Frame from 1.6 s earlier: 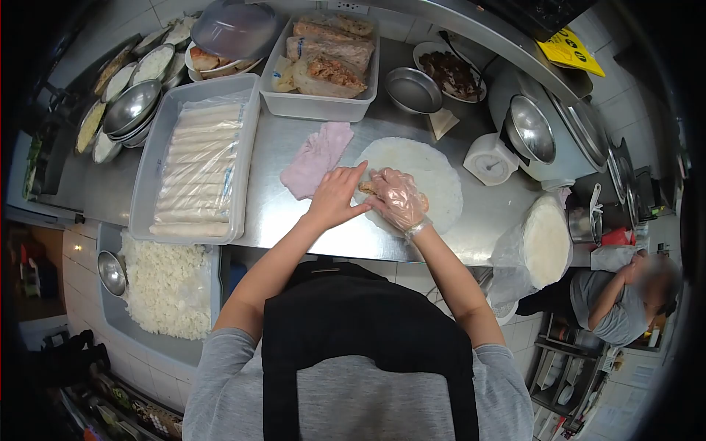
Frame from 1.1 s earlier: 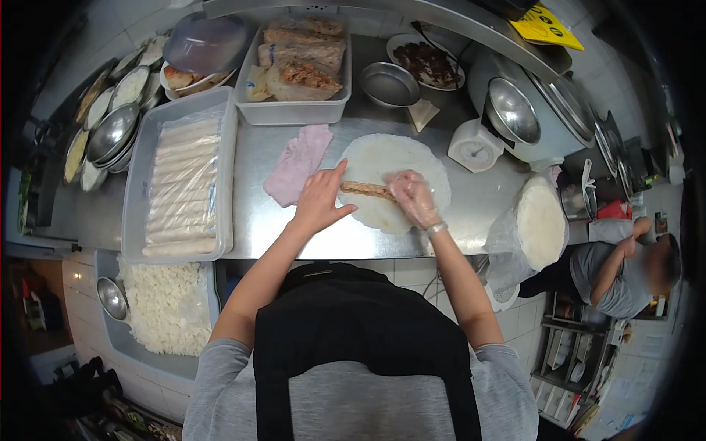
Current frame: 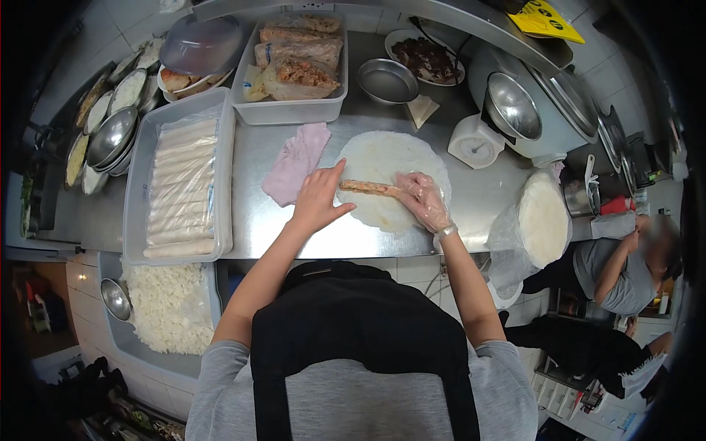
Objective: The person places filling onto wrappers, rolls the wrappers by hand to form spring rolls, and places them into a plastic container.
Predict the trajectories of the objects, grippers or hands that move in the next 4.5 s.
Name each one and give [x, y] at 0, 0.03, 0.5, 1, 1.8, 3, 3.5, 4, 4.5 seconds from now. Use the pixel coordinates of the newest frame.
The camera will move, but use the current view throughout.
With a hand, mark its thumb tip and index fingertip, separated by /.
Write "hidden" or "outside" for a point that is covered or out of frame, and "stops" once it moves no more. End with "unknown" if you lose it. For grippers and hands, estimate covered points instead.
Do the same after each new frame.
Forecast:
right hand: [400, 195]/[399, 178] [401, 194]/[400, 177] [397, 197]/[399, 181] [391, 193]/[389, 178] [390, 196]/[392, 179] [412, 194]/[408, 180] [412, 200]/[414, 181] [422, 201]/[423, 182] [422, 199]/[420, 181]

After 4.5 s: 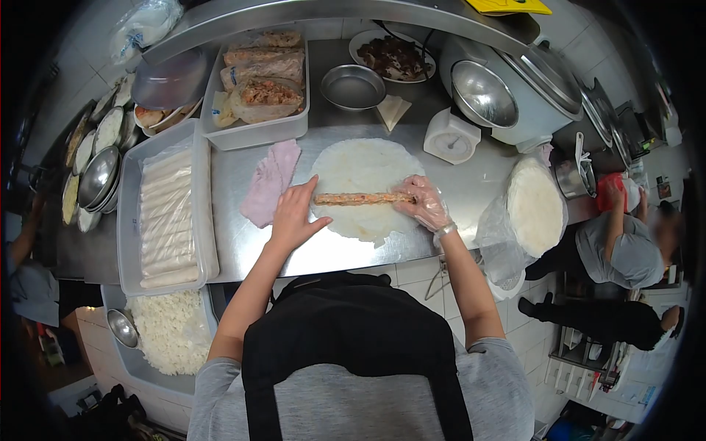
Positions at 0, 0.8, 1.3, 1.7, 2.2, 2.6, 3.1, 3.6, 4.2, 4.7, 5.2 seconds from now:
right hand: [399, 203]/[395, 186] [409, 202]/[409, 181] [378, 200]/[375, 185] [347, 202]/[340, 188] [327, 203]/[320, 189] [334, 203]/[334, 190] [377, 200]/[378, 188] [389, 201]/[386, 187] [388, 208]/[390, 182] [398, 202]/[399, 188] [409, 205]/[409, 182]

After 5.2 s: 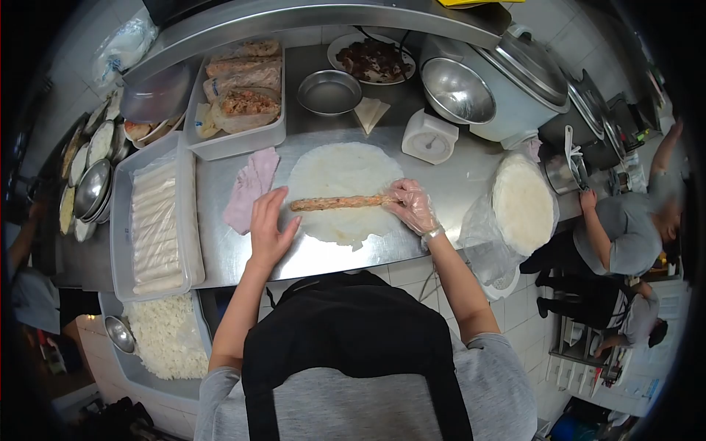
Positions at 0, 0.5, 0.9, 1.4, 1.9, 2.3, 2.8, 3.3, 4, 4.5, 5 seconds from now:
round white spring roll wrapper: [346, 194] [346, 194] [346, 194] [344, 192] [344, 179] [340, 172] [343, 176] [343, 175] [337, 181] [344, 179] [342, 177]
left hand: [300, 218]/[288, 187] [358, 253]/[363, 236] [357, 250]/[360, 237] [357, 240]/[354, 235] [355, 184]/[351, 182] [345, 193]/[348, 169] [340, 205]/[339, 181] [345, 200]/[342, 183] [316, 202]/[311, 190] [338, 202]/[333, 188] [369, 199]/[364, 184]
right hand: [386, 207]/[385, 185] [391, 202]/[387, 184] [389, 204]/[386, 185] [377, 210]/[374, 176] [376, 188]/[373, 172] [381, 163]/[386, 160] [359, 194]/[363, 182] [357, 190]/[362, 179] [326, 157]/[332, 155] [346, 152]/[359, 149] [346, 154]/[357, 149]

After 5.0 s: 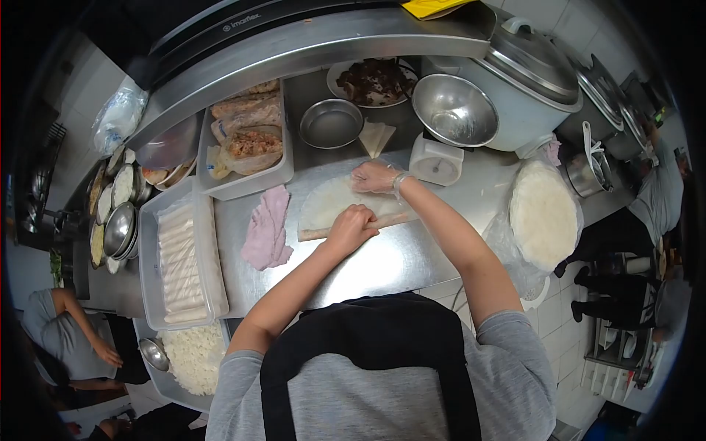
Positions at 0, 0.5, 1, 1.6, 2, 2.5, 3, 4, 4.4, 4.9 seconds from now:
left hand: [378, 230]/[372, 216] [400, 227]/[394, 213] [377, 226]/[368, 209] [392, 230]/[382, 213] [396, 229]/[388, 215] [406, 228]/[400, 214] [390, 232]/[383, 218] [348, 237]/[339, 224] [334, 240]/[325, 226] [350, 237]/[341, 224]
right hand: [352, 186]/[364, 180] [353, 188]/[364, 181] [355, 188]/[361, 182] [354, 188]/[363, 181] [354, 187]/[363, 180] [354, 188]/[364, 182] [354, 189]/[363, 183] [351, 186]/[358, 181] [344, 185]/[351, 181] [362, 226]/[366, 217]

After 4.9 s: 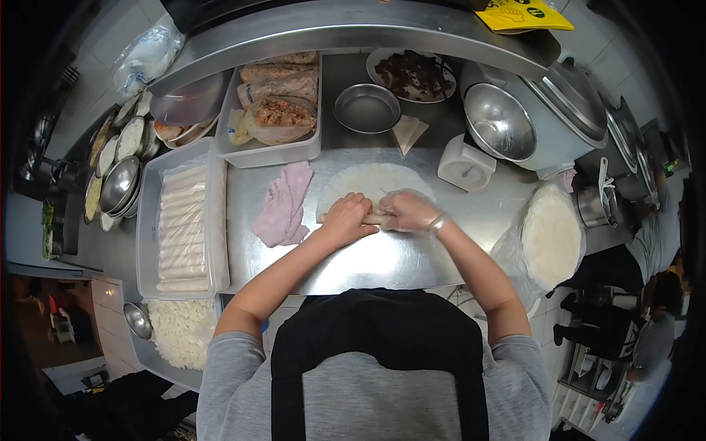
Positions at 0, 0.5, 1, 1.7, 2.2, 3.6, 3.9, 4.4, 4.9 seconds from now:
round white spring roll wrapper: [377, 200] [381, 201] [378, 199] [374, 188] [373, 182] [368, 214] stops
left hand: [371, 227]/[365, 211] [362, 220]/[358, 210] [385, 242]/[391, 211] [381, 218]/[388, 191] [373, 191]/[382, 176] [382, 248]/[381, 216] [375, 250]/[371, 216] stops
right hand: [387, 217]/[391, 209] [423, 219]/[427, 210] [428, 210]/[438, 208] [412, 198]/[406, 189] [401, 186]/[395, 177] [365, 105]/[374, 102] [388, 97]/[391, 98] [362, 202]/[375, 191] [357, 203]/[369, 189]

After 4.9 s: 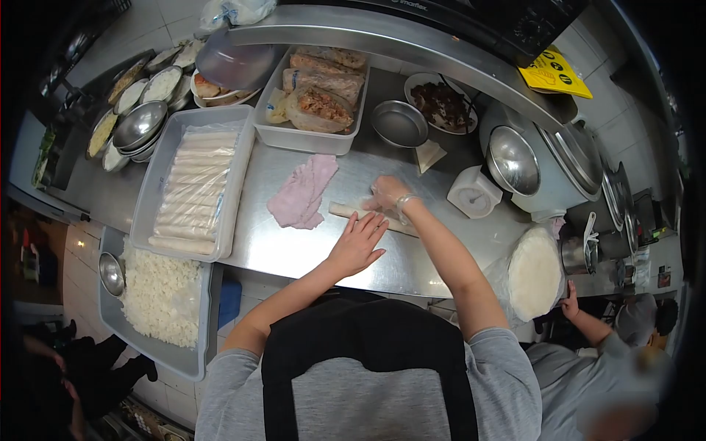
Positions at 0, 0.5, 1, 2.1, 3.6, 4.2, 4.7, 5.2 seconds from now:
right hand: [372, 205]/[384, 196] [375, 209]/[381, 195] [390, 211]/[401, 200] [400, 127]/[409, 120] [400, 217]/[411, 199] [414, 222]/[428, 209] [405, 222]/[418, 207] [439, 218]/[453, 214]

